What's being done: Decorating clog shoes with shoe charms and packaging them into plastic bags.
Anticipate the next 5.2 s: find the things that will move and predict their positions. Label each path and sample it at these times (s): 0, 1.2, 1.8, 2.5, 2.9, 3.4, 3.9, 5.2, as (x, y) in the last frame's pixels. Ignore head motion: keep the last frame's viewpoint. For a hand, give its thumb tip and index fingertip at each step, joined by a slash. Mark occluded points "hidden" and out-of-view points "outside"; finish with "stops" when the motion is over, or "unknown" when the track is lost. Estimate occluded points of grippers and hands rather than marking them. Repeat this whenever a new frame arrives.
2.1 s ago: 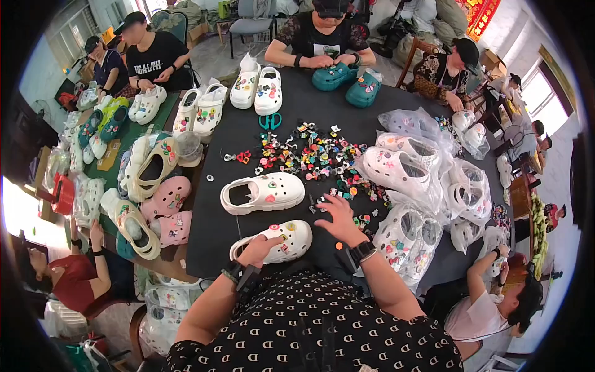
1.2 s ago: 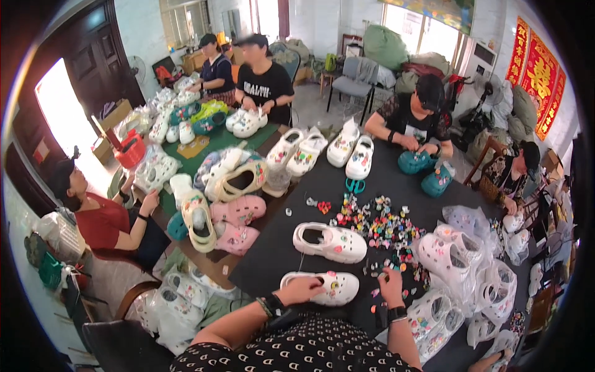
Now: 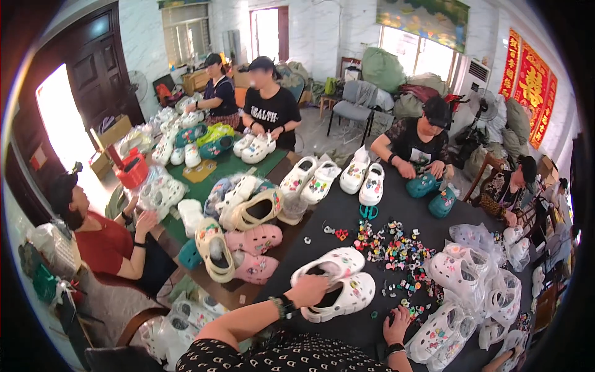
white clog with pink and green charms: (330, 264) (223, 187) stops
white clog with round yellow charm: (341, 298) (239, 196) stops
left hand: (322, 287)/(322, 286) (254, 235)/(253, 226) (315, 302)/(308, 272) (315, 303)/(307, 273) (322, 305)/(316, 281) (217, 306)/(215, 304) (241, 313)/(228, 302) (244, 321)/(228, 325)
right hand: (388, 320)/(395, 312) (387, 319)/(393, 312) (425, 317)/(433, 309) (431, 339)/(445, 328) (443, 340)/(454, 327) (445, 329)/(453, 311) (453, 317)/(462, 303) (397, 308)/(400, 299)

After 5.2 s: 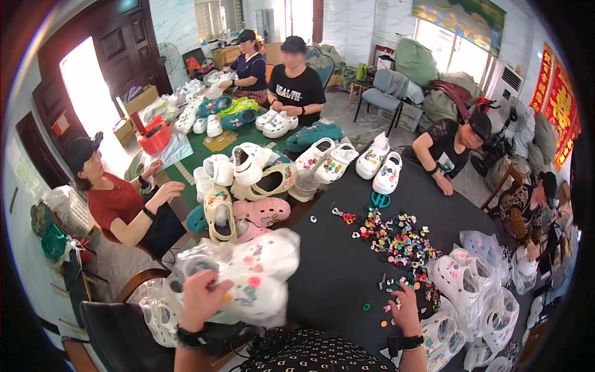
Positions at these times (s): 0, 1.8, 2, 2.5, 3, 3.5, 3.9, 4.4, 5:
white clog with orange and red charms: (263, 253) (329, 253) (326, 255) (319, 261) (327, 263) stops
white clog with yellow and grey charms: (249, 296) (329, 290) (326, 291) (314, 294) (330, 295) (342, 295) (355, 294) stops
clear plastic bag: (240, 277) (317, 273) (315, 273) (368, 279) (452, 266) (374, 295) (359, 274) (334, 303) (329, 281)
left hand: (231, 286)/(215, 288) (300, 283)/(301, 256) (306, 286)/(302, 256) (295, 275)/(295, 269) (306, 289)/(304, 278) (324, 267)/(350, 279) (317, 287)/(328, 272) (313, 300)/(326, 303) (312, 281)/(317, 258)
right hand: (391, 305)/(395, 296) (370, 260)/(369, 264) (364, 261)/(363, 263) (416, 272)/(414, 272) (475, 291)/(477, 281) (321, 345)/(330, 333) (351, 316)/(363, 313) (350, 318)/(345, 308) (334, 313)/(331, 309)

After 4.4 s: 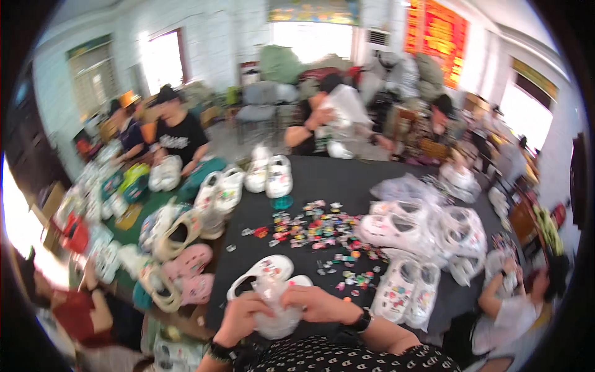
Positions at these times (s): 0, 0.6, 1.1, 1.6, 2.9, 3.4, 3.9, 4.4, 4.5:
white clog with yellow and grey charms: (299, 286) (299, 286) (299, 286) (299, 286) (299, 286) (283, 301) stops
clear plastic bag: (275, 309) (264, 293) (269, 316) (277, 322) (253, 285) stops
left hand: (258, 315)/(269, 312) (249, 301)/(242, 280) (251, 314)/(262, 303) (264, 319)/(270, 308) (258, 295)/(255, 279) (278, 307)/(280, 306) (287, 296)/(290, 291) stops
right hand: (298, 313)/(284, 307) (283, 316)/(275, 314) (282, 315)/(271, 301) (289, 316)/(284, 310) (324, 297)/(322, 290) (295, 302)/(299, 284) (293, 299)/(298, 285) (296, 290)/(300, 289) (298, 285)/(301, 285)

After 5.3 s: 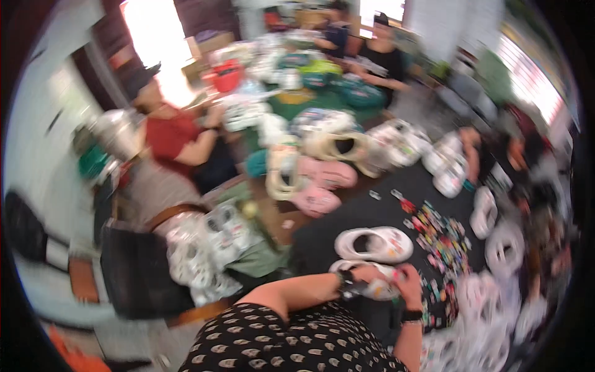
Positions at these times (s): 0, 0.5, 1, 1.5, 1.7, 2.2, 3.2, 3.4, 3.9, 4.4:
white clog with orange and red charms: (374, 245) (374, 245) (374, 245) (374, 245) (374, 245) (375, 240) (382, 245) (382, 243) (391, 247) (401, 263)
white clog with yellow and grey charms: (370, 280) (373, 273) (364, 267) (366, 272) (359, 281) (367, 280) stops
left hand: (370, 287)/(388, 282) (393, 271)/(388, 268) (377, 263)/(369, 261) (375, 277)/(377, 274) (375, 283)/(363, 281) (373, 242)/(367, 245) (377, 236)/(368, 229) (380, 239)/(373, 231) (381, 241)/(375, 233) (368, 248)/(363, 233)
right hand: (392, 278)/(397, 269) (401, 264)/(402, 263) (400, 260)/(400, 258) (412, 265)/(410, 266) (418, 280)/(418, 280) (398, 277)/(409, 267) (387, 249)/(390, 250) (387, 246)/(391, 247) (413, 248)/(412, 251) (409, 299)/(427, 298)

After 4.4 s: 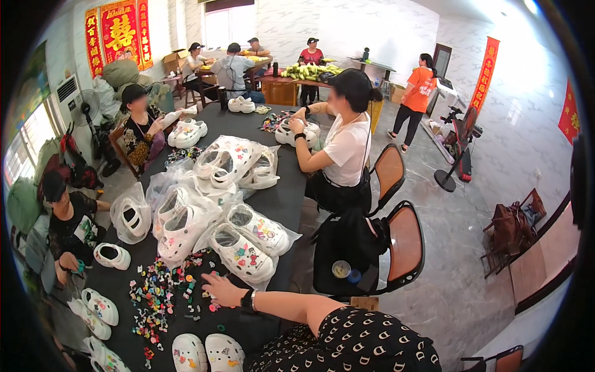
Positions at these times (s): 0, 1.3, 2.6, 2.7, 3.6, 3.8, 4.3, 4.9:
right hand: (215, 302)/(204, 288) (230, 306)/(223, 296) (235, 289)/(229, 283) (235, 288)/(229, 281) (225, 284)/(220, 275) (225, 275)/(221, 265) (238, 274)/(232, 268) (237, 294)/(229, 285)

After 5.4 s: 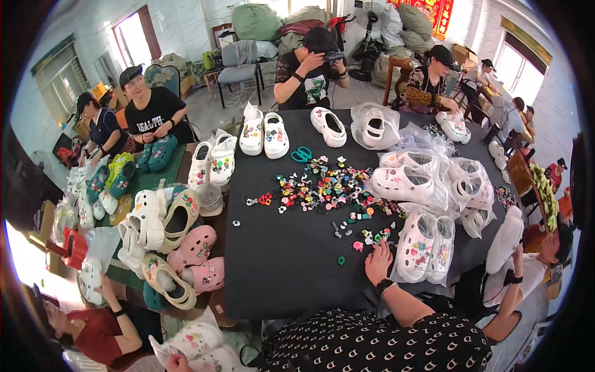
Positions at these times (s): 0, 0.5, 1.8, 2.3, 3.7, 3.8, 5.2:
bagged pair of white clogs: (200, 347) (285, 286) (312, 257) (304, 261) (304, 245) (308, 243) (315, 240)
left hand: (180, 355)/(180, 354) (209, 285)/(209, 281) (264, 290)/(265, 287) (255, 297)/(256, 296) (247, 287)/(251, 291) (251, 289)/(255, 292) (261, 291)/(261, 299)
right hand: (370, 256)/(376, 246) (362, 261)/(367, 252) (335, 248)/(341, 246) (347, 252)/(352, 251) (328, 267)/(319, 266) (331, 262)/(323, 261) (347, 290)/(352, 284)

